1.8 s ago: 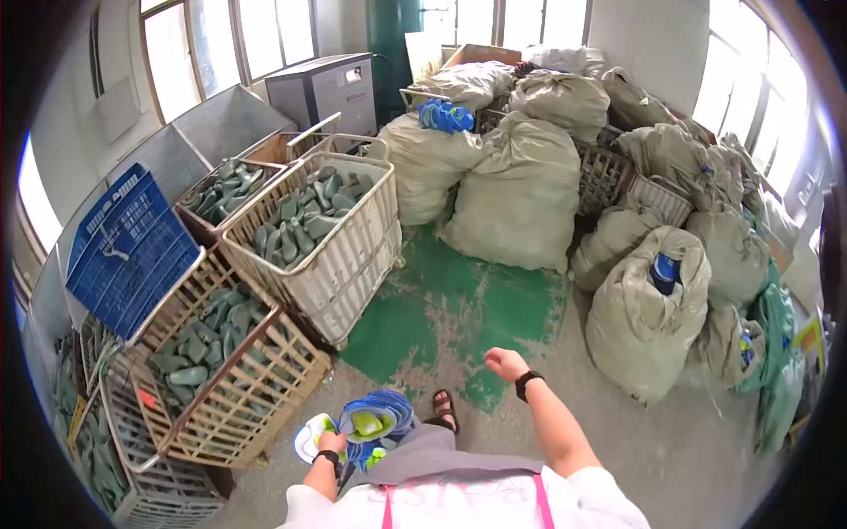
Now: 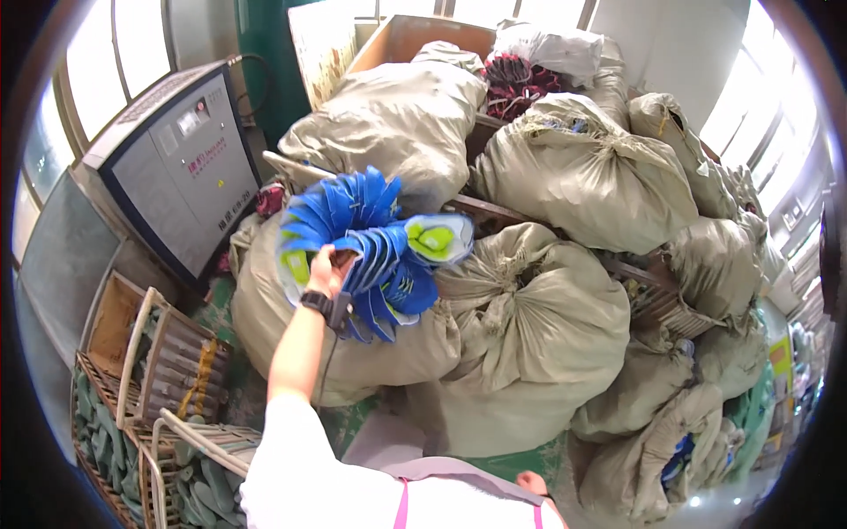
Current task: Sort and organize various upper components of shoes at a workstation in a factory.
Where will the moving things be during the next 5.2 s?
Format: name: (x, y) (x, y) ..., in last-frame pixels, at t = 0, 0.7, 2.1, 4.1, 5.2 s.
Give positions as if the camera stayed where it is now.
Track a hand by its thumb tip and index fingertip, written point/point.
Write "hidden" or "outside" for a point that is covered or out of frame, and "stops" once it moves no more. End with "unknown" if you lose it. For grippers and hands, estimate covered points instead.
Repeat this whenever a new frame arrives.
bundle of blue shoe uppers: (377, 258) (426, 271) hidden hidden hidden
left hand: (333, 246)/(345, 244) (428, 278)/(416, 266) outside unknown
right hand: (517, 482)/(517, 482) outside outside unknown

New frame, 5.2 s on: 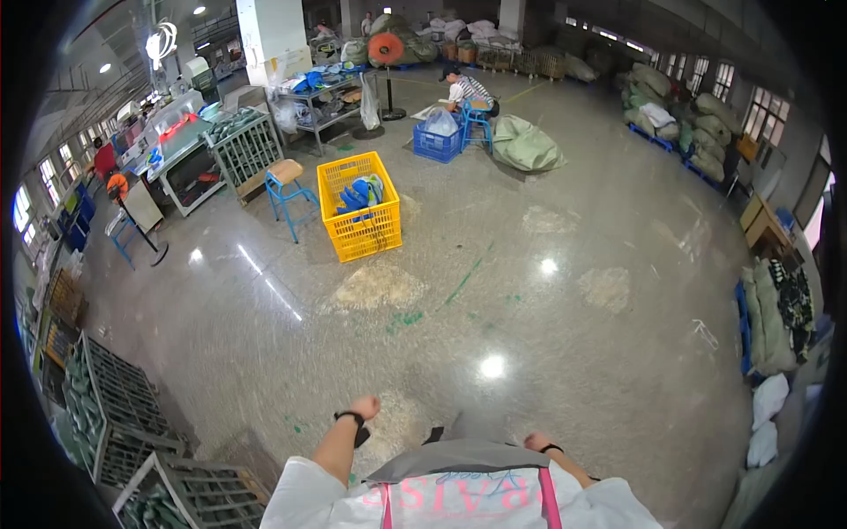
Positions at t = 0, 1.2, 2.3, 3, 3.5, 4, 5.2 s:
left hand: (374, 405)/(371, 405) (406, 179)/(405, 183) (368, 147)/(366, 151) (348, 134)/(343, 138) (331, 119)/(328, 119) (310, 91)/(303, 88) (303, 81)/(294, 87)
right hand: (523, 443)/(522, 445) (495, 217)/(497, 221) (422, 127)/(422, 130) (393, 109)/(394, 111) (362, 101)/(362, 103) (336, 92)/(335, 94) (318, 85)/(316, 82)

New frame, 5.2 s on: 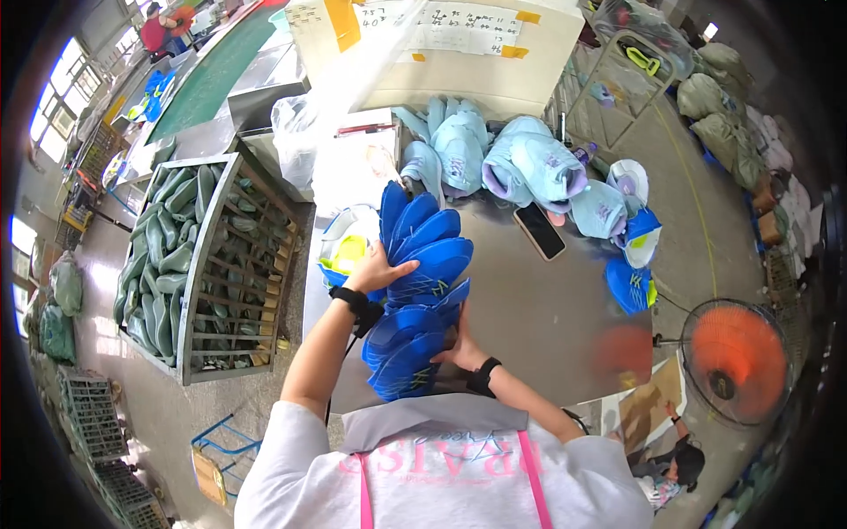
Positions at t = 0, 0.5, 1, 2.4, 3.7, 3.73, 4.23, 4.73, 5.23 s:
long stack of blue shoe uppers: (414, 291) (395, 306) (400, 280) (399, 289) (401, 283) (400, 282) (397, 283) stops
light blue shoe on a last: (421, 169) (421, 169) (421, 169) (523, 322) stops
left hand: (412, 265)/(377, 242) (379, 303)/(368, 297) (373, 286)/(372, 271) (364, 285)/(368, 268) (356, 290)/(360, 270) (357, 290)/(360, 269) (353, 291)/(356, 267) (344, 296)/(342, 277) (343, 292)/(344, 272)
right hand: (429, 361)/(468, 297) (427, 367)/(449, 303) (462, 226)/(465, 212) (536, 350)/(539, 336) (620, 252)/(635, 239) (621, 253)/(635, 240) (651, 224)/(658, 218) (648, 216)/(644, 222) (643, 225)/(644, 218)

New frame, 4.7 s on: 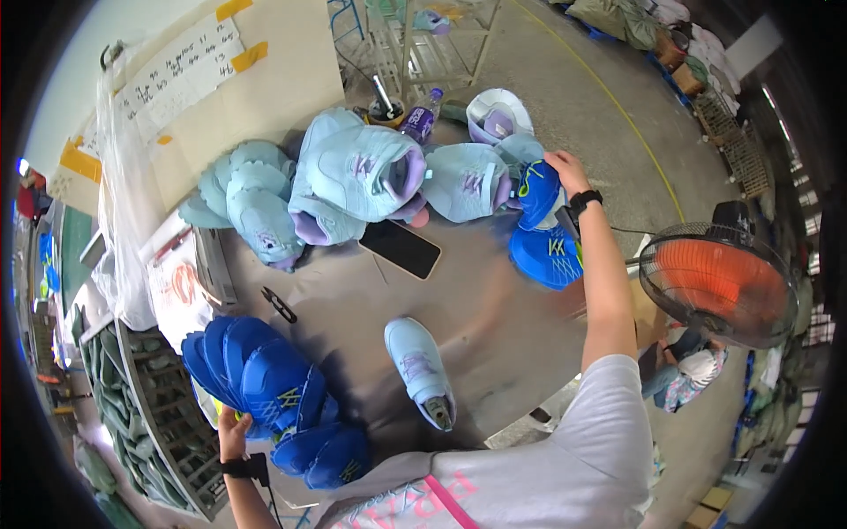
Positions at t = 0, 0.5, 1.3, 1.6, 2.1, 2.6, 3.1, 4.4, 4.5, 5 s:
single blue shoe upper: (539, 193) (521, 214) (539, 189) (539, 189) (539, 189) (548, 189) (532, 221) (517, 260) stops
light blue shoe upper: (499, 119) (499, 119) (499, 119) (501, 118) (503, 119) (502, 120) (502, 120) (462, 153) (463, 164) (575, 155)
left hand: (250, 417)/(241, 396) (247, 414)/(238, 392) (250, 421)/(240, 398) (247, 424)/(239, 405) (249, 424)/(243, 413) (247, 421)/(241, 410) (248, 420)/(241, 408) (254, 415)/(242, 393) (253, 410)/(240, 389) (230, 418)/(217, 403)
right hand: (546, 153)/(544, 160) (541, 171)/(540, 159) (533, 147)/(536, 137) (487, 141)/(496, 135) (518, 131)/(538, 123) (545, 227)/(551, 206) (520, 243)/(525, 242) (529, 194)/(517, 155) (527, 199)/(514, 160) (592, 173)/(593, 148)

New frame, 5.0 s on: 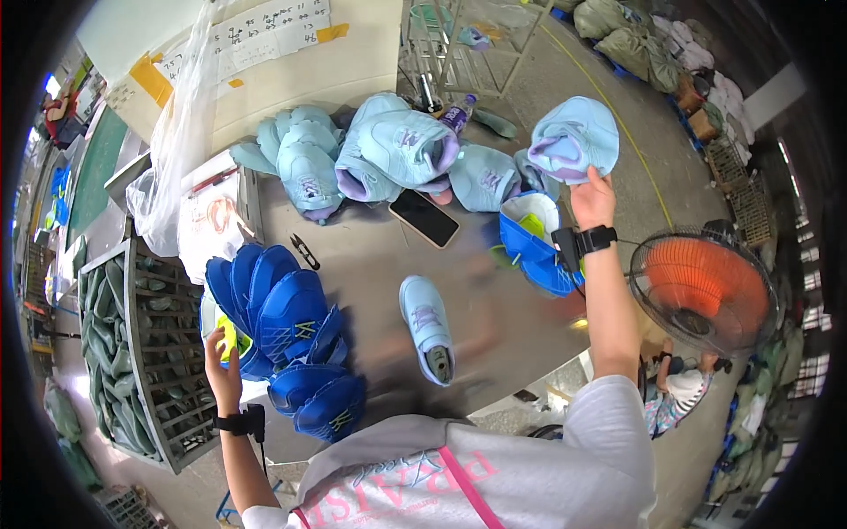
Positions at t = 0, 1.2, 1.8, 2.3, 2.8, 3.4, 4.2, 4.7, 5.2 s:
light blue shoe upper: (574, 140) (316, 265) stops
light blue shoe upper: (410, 148) (404, 145) (422, 135) (367, 233) (409, 243) (352, 257) (356, 269) stops
light blue shoe upper: hidden hidden (376, 133) (376, 133) (376, 133) (376, 133) (422, 148) (435, 192) (484, 204)
light blue shoe upper: (363, 175) (363, 175) (363, 175) (363, 175) (363, 175) (363, 175) (362, 161) (357, 226) (213, 243)
left hand: (232, 351)/(222, 333) (381, 388)/(372, 358) (383, 382)/(376, 353) (376, 381)/(366, 347) (386, 393)/(380, 366) (375, 387)/(369, 362) (373, 382)/(368, 359) (356, 338)/(324, 284) (239, 293)/(223, 276)
right hand: (589, 166)/(592, 148) (441, 180)/(442, 159) (487, 188)/(458, 172) (413, 280)/(419, 267) (453, 275)/(465, 255) (408, 236)/(408, 233) (439, 184)/(442, 170) (490, 217)/(469, 206) (521, 249)/(506, 234)

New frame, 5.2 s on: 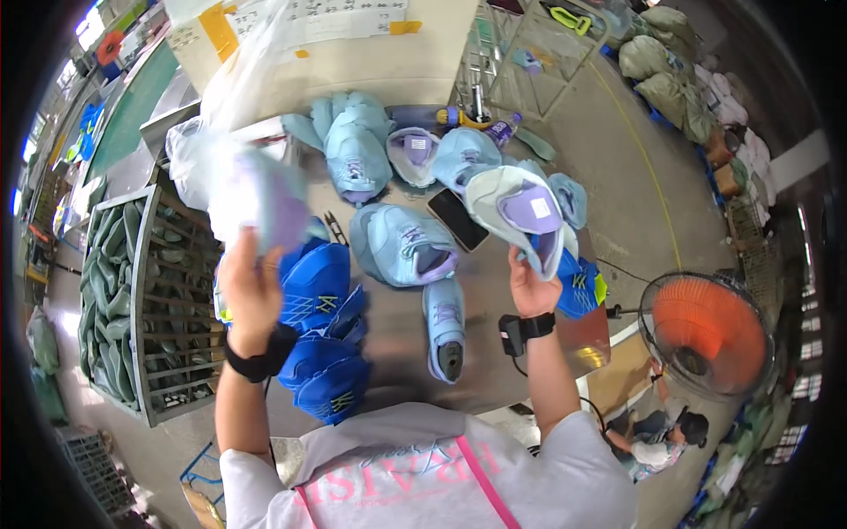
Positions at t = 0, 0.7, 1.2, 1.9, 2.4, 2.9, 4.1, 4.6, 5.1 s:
light blue shoe on a last: (445, 328) (445, 328) (445, 328) (445, 328) (445, 328) (442, 327) (454, 353) (462, 356) (475, 359)
light blue shoe upper: (519, 216) (504, 239) (485, 221) (461, 115) (383, 265) (244, 292) (238, 462) (190, 438) (118, 340)
light blue shoe upper: (258, 198) (390, 226) (412, 236) (421, 142) (412, 144) stops
left hand: (277, 250)/(264, 230) (372, 289)/(379, 265) (390, 301)/(393, 285) (357, 346)/(363, 332) (356, 306)/(369, 273) (278, 355)/(255, 307) (215, 481)/(218, 459) (224, 463)/(215, 445) (140, 390)/(134, 379)
right hand: (546, 263)/(535, 247) (491, 261)/(466, 240) (484, 250)/(464, 235) (504, 123)/(487, 118) (420, 343)/(430, 315) (451, 342)/(463, 302) (461, 370)/(480, 338) (467, 373)/(491, 343) (482, 379)/(498, 359)

